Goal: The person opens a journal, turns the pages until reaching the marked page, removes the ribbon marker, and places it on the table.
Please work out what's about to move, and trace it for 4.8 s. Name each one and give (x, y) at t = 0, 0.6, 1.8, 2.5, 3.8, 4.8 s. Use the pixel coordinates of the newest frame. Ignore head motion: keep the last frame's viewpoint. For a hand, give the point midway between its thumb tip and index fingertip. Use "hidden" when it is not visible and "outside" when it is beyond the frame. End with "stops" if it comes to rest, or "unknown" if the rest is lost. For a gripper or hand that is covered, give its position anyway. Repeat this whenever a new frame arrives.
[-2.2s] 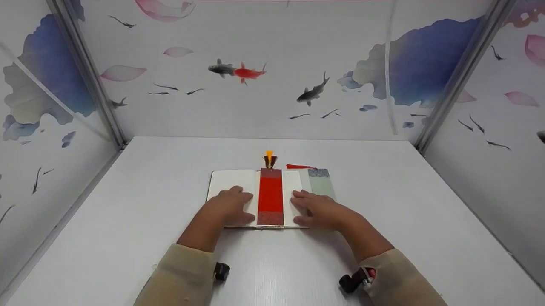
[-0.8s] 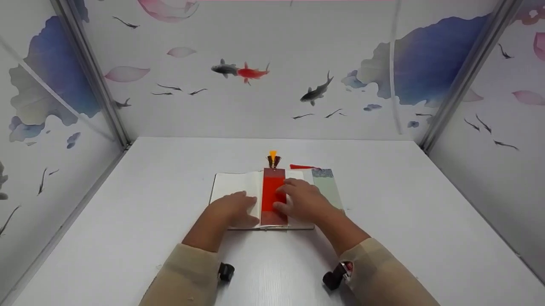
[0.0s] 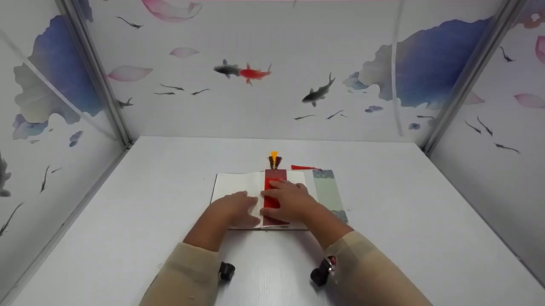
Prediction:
red bookmark: (275, 197) (287, 197) (296, 198) (298, 196) (339, 185) (353, 193)
right hand: (267, 204) (278, 206) (295, 196) (308, 192) (353, 177) (366, 186)

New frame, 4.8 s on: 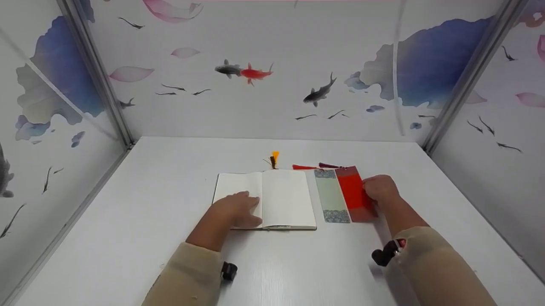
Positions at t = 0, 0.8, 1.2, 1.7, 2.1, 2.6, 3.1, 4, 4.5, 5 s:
right hand: (367, 186) (346, 180) (326, 181) (311, 189) (297, 201) (296, 211) (299, 218) (303, 220) (303, 212) (298, 204)

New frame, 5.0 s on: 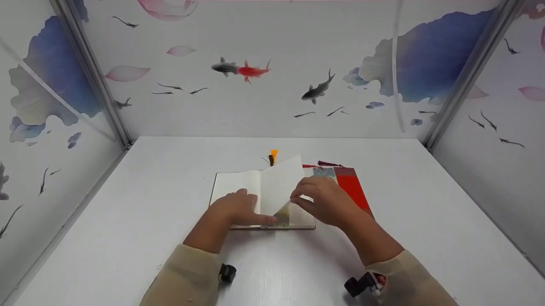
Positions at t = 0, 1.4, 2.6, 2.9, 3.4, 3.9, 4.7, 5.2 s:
left hand: (270, 214) (268, 196) (271, 195) (270, 196) (264, 203) (262, 209) unknown

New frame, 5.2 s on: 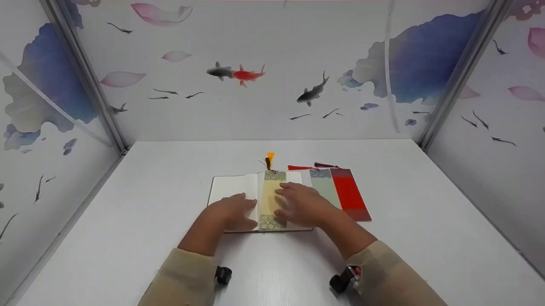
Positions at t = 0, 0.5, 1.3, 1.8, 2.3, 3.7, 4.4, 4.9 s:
cream bookmark: (273, 200) (274, 200) (290, 200) (294, 200) (295, 200) (310, 187) (355, 181) (370, 188)
right hand: (279, 204) (266, 205) (284, 208) (289, 202) (296, 202) (325, 180) (369, 175) (385, 181)

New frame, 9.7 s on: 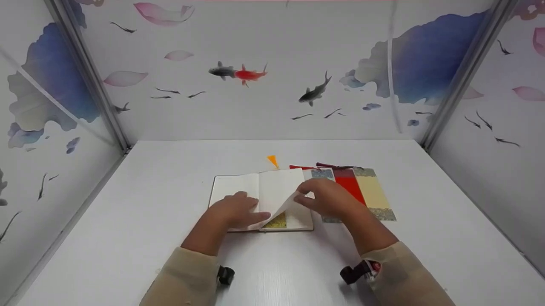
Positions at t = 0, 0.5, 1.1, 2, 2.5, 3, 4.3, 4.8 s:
bright yellow bookmark: (278, 221) (278, 221) (278, 221) (278, 221) (278, 221) (278, 221) (278, 221) (277, 198)
left hand: (267, 210) (270, 217) (267, 208) (262, 177) (266, 194) (265, 204) (262, 213) (262, 212)
right hand: (298, 201) (290, 197) (292, 189) (296, 209) (295, 210) (295, 210) (276, 210) (273, 215)

